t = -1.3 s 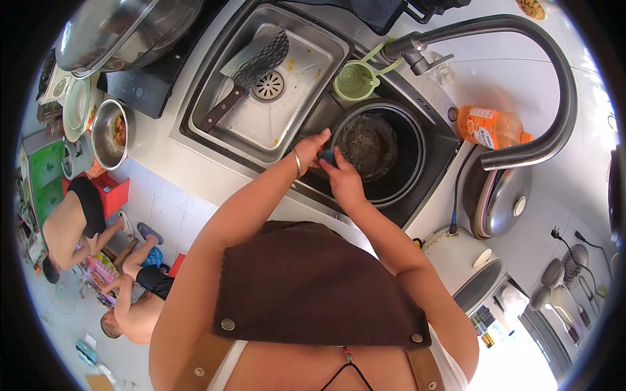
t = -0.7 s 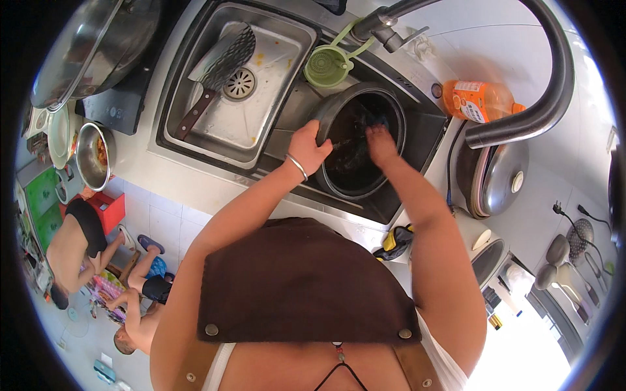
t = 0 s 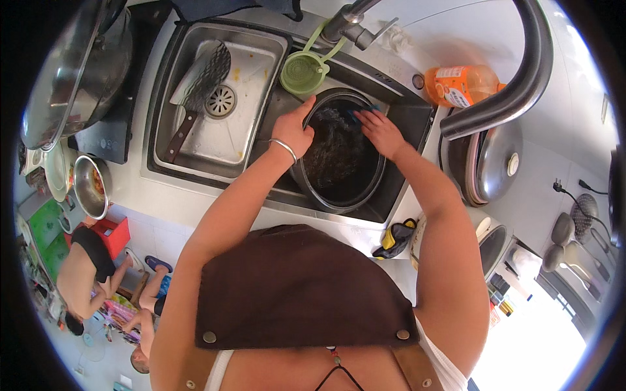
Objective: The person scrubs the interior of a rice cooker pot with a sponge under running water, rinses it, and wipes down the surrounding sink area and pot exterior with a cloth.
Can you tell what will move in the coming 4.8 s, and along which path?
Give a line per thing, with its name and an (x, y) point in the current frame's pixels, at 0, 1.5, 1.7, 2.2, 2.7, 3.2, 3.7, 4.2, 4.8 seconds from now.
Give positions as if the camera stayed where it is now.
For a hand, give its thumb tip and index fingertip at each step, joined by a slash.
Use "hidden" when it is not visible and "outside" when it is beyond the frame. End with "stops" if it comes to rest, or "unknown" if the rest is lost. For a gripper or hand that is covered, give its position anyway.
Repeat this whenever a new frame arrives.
blue sponge: (360, 114) hidden (347, 127) (326, 90) (342, 92) (368, 174) hidden hidden hidden
left hand: (308, 127)/(313, 96) (294, 128)/(295, 97) (292, 131)/(295, 100) (297, 130)/(298, 102) (302, 128)/(300, 101) (294, 132)/(288, 113) (291, 133)/(281, 112) (287, 138)/(277, 116) (289, 138)/(282, 114)
right hand: (367, 137)/(363, 131) (313, 164)/(311, 161) (328, 138)/(329, 130) (333, 112)/(333, 91) (352, 97)/(349, 81) (366, 184)/(380, 174) (333, 153)/(332, 151) (294, 141)/(290, 136) (291, 141)/(292, 136)

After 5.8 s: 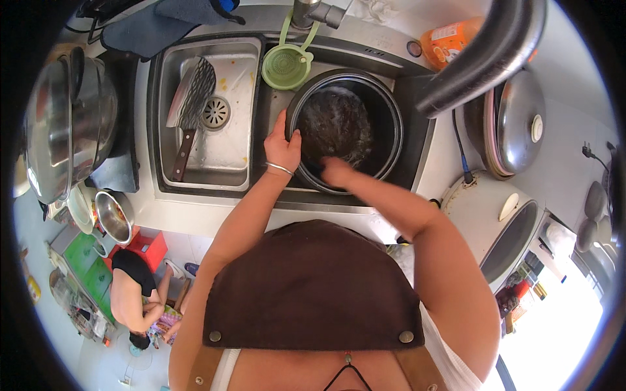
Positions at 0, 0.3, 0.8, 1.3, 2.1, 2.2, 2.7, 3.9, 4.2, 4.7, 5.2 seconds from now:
rice cooker inner pot: (344, 131) (340, 134) (331, 130) (340, 147) (310, 138) (314, 137) (310, 158) (404, 159) (426, 144) (409, 107) (319, 105)
blue sponge: hidden hidden (366, 123) (380, 120) (416, 111) (413, 89) hidden hidden hidden hidden hidden
left hand: (295, 131)/(283, 108) (292, 128)/(281, 106) (338, 114)/(328, 88) (433, 118)/(386, 66) (229, 165)/(222, 137) (231, 167)/(224, 140) (224, 181)/(216, 151) (339, 115)/(346, 121) (361, 87)/(361, 83) (335, 52)/(329, 34) (273, 80)/(269, 55)
right hand: (326, 170)/(324, 162) (346, 175)/(343, 170) (365, 133)/(365, 125) (315, 143)/(305, 138) (423, 104)/(419, 91) (422, 88)/(420, 70) (361, 23)/(353, 14) (484, 202)/(491, 164) (477, 210)/(494, 188) (435, 169)/(448, 163) (363, 122)/(366, 110)

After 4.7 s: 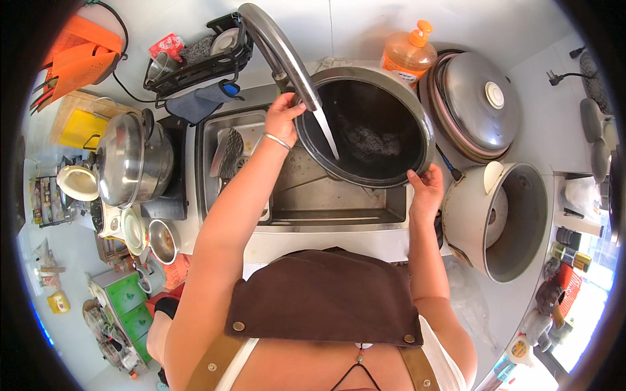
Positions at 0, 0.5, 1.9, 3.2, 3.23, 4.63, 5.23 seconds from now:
rice cooker inner pot: (365, 127) (306, 145) (334, 158) (321, 171) (323, 173) (308, 190) (316, 208)
yellow and dark gray cloth: (432, 227) (432, 227) (432, 227) (432, 227) (432, 227) (419, 217) (333, 142)
left hand: (305, 106)/(299, 96) (262, 128)/(259, 115) (340, 159)/(333, 139) (301, 217)/(299, 216) (302, 221)/(300, 222) (283, 201)/(273, 178) (272, 239)/(277, 210)
right hand: (409, 172)/(419, 163) (354, 158)/(356, 148) (348, 188)/(346, 187) (367, 153)/(360, 158) (368, 162)/(360, 164) (414, 229)/(423, 212) (334, 135)/(321, 128)

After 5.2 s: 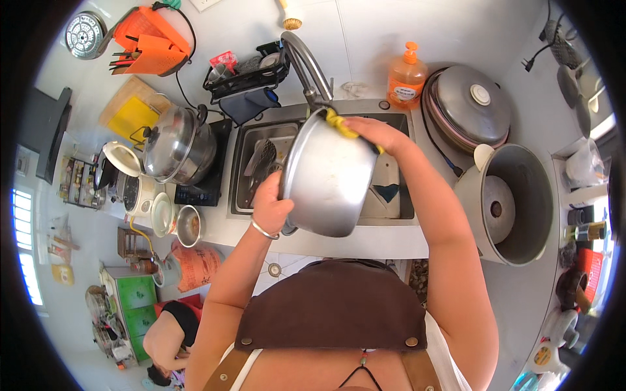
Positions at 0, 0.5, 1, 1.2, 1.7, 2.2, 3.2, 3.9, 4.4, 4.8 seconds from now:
rice cooker inner pot: (329, 174) (314, 167) (336, 182) (352, 186) (541, 165) (532, 204) (516, 201) stops
yellow and dark gray cloth: (344, 126) (343, 207) (375, 175) (401, 195) (401, 228) (400, 235) (440, 243) (423, 151) (382, 118) (339, 126)
left hand: (291, 199)/(298, 176) (290, 191)/(285, 168) (305, 190)/(316, 159) (314, 196)/(334, 164) (493, 209)/(513, 208) (495, 233)/(501, 234) (379, 193)/(401, 178) (277, 256)/(265, 231) (279, 258)/(265, 233) (277, 262)/(263, 236)
right hand: (345, 123)/(338, 124) (347, 201)/(363, 189) (383, 158)/(381, 134) (399, 176)/(384, 173) (392, 208)/(399, 202) (386, 218)/(392, 205) (418, 247)/(427, 233) (412, 155)/(423, 140) (387, 117)/(389, 107) (351, 124)/(349, 117)

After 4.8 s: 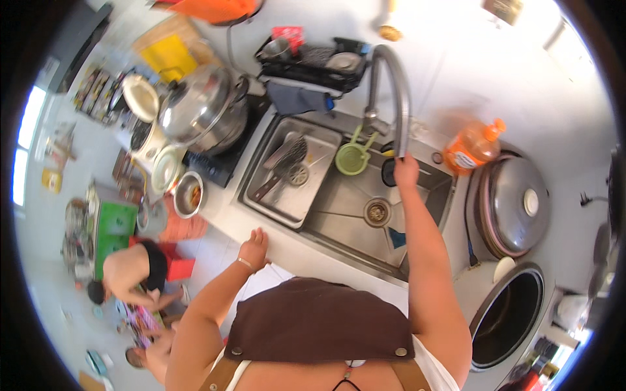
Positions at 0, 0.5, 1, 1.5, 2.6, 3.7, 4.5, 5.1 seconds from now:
yellow and dark gray cloth: (389, 166) (364, 269) (263, 227) (241, 218) (385, 255) (304, 136) (305, 150) (309, 216)
cleaver with wooden handle: (283, 161) (283, 161) (283, 161) (283, 161) (290, 156) (230, 196) (233, 197) (227, 206)
left hand: (268, 262)/(263, 232) (277, 258)/(274, 230) (237, 263)/(228, 248) (239, 282)/(234, 272) (279, 184)/(278, 175) (222, 238)/(235, 227) (224, 244)/(237, 231) (224, 251)/(234, 236)
right hand: (397, 159)/(399, 150) (361, 289)/(357, 269) (260, 248)/(251, 230) (243, 240)/(231, 223) (400, 249)/(399, 240) (311, 135)/(310, 124) (315, 158)/(313, 156) (306, 212)/(308, 212)

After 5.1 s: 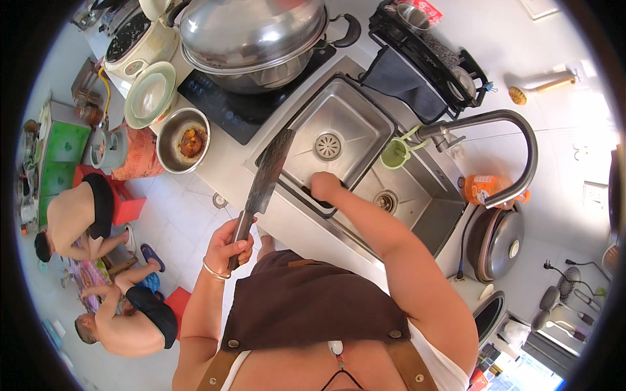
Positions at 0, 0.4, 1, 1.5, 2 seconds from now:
yellow and dark gray cloth: (321, 194) (308, 175) (318, 181) stops
cleaver with wooden handle: (265, 185) (284, 191) (320, 199) (332, 210) (323, 215)
steel lid with white knob: (506, 245) (506, 245) (507, 243) (527, 248) (482, 327)
left hand: (245, 245)/(253, 220) (259, 247)/(258, 220) (279, 243)/(279, 219) (286, 249)/(289, 225) (276, 245)/(284, 224)
right hand: (317, 187)/(316, 186) (314, 183)/(312, 161) (513, 238)/(517, 236) (534, 249)/(539, 247) (492, 331)/(494, 327)

